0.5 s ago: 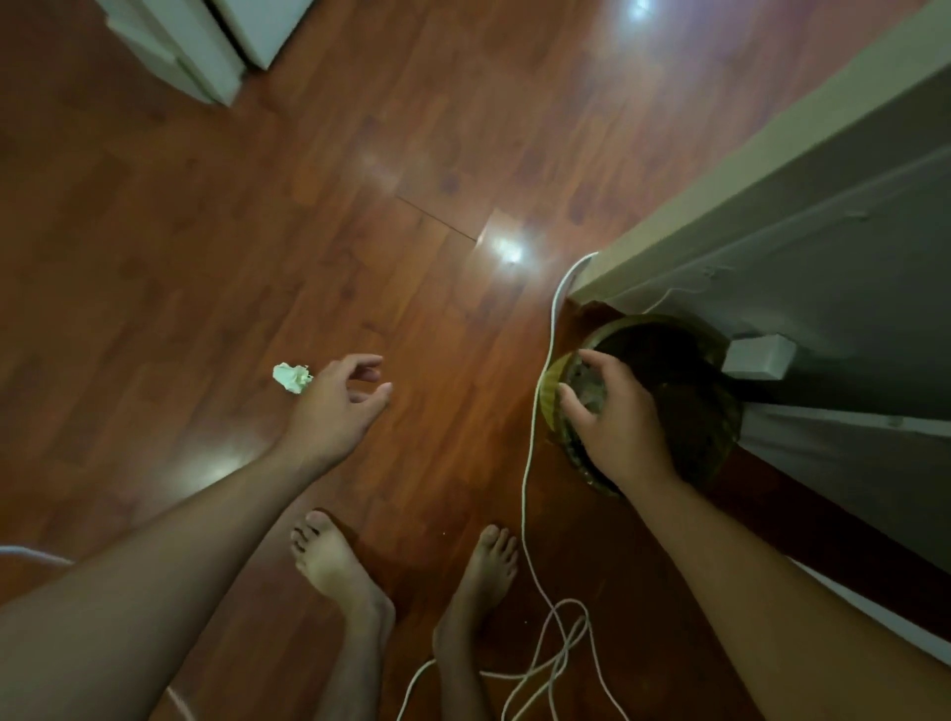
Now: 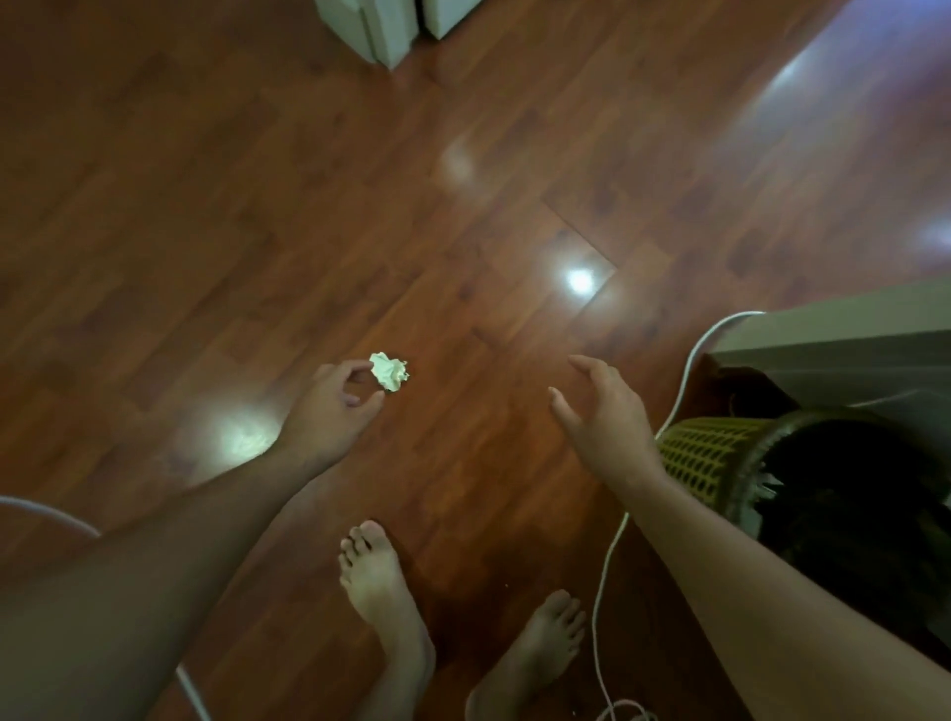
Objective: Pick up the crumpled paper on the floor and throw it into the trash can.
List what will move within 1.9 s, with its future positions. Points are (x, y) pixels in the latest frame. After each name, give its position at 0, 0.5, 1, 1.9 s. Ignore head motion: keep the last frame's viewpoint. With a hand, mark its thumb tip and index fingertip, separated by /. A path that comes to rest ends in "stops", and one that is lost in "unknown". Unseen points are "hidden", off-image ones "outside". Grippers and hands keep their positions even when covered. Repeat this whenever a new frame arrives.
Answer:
crumpled white paper: (388, 372) (391, 386) (498, 372) (824, 532)
left hand: (384, 396)/(376, 367) (395, 402)/(397, 380) (510, 394)/(518, 345) (811, 553)/(808, 456)
right hand: (551, 393)/(572, 360) (499, 382)/(517, 354) (620, 408)/(653, 373) (884, 588)/(949, 580)

